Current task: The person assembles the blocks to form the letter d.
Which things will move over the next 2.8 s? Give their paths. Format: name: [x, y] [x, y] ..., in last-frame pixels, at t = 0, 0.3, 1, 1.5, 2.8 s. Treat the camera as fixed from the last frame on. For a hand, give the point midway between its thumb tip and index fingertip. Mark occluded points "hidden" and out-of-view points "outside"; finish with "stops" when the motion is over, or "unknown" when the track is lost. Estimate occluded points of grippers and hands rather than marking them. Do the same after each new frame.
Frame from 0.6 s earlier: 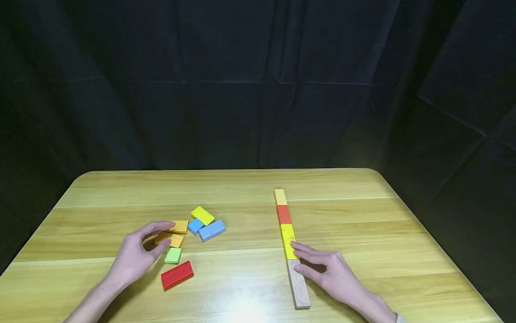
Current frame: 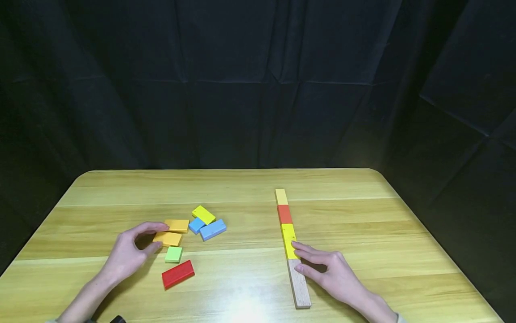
orange rectangular block: [168, 239] [165, 238] [164, 237] [164, 238] [188, 241]
left hand: [180, 232] [179, 231] [178, 232] [180, 235] [202, 240]

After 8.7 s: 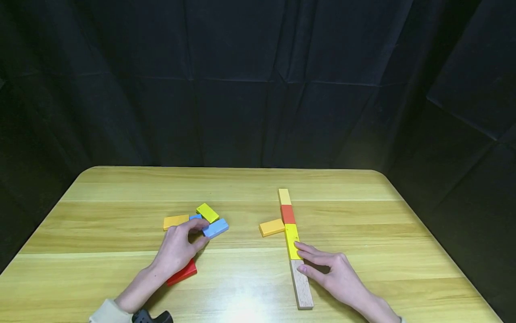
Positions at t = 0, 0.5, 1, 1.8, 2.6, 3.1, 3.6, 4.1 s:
long light blue block: [216, 228] [225, 235] [237, 239] [249, 237] stops
left hand: [222, 230] [231, 236] [244, 240] [255, 238] stops

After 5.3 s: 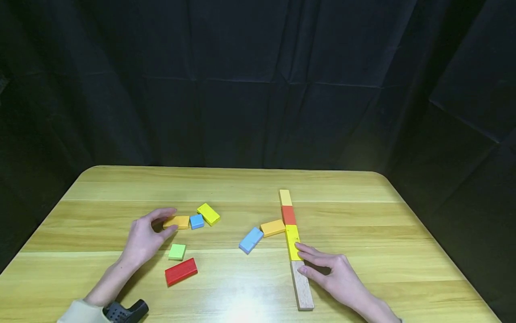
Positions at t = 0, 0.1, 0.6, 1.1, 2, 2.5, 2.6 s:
orange rectangular block: [176, 223] [176, 222] [178, 221] [178, 221] [183, 223] [205, 236] [209, 240]
left hand: [190, 216] [189, 215] [187, 217] [187, 218] [194, 222] [214, 235] [218, 238]

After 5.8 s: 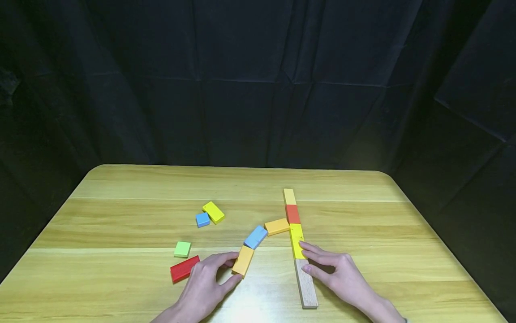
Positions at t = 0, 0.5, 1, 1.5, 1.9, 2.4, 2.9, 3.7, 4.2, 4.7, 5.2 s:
yellow rectangular block: [214, 212] [214, 212] [214, 212] [214, 212] [214, 212] [214, 212] [214, 212] [213, 211] [213, 212] [216, 211] [225, 224]
left hand: [251, 262] [252, 262] [252, 262] [252, 263] [251, 266] [251, 263] [233, 223] [223, 209] [223, 210] [225, 209] [233, 223]

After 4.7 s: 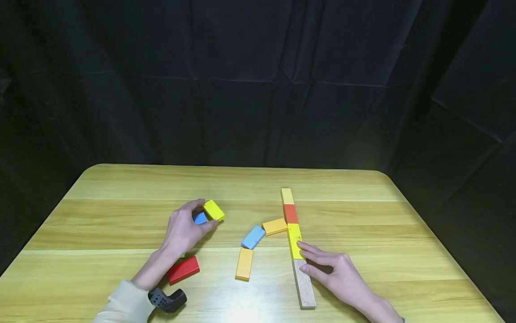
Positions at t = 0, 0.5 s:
yellow rectangular block: [214, 211] [223, 224]
left hand: [222, 209] [231, 223]

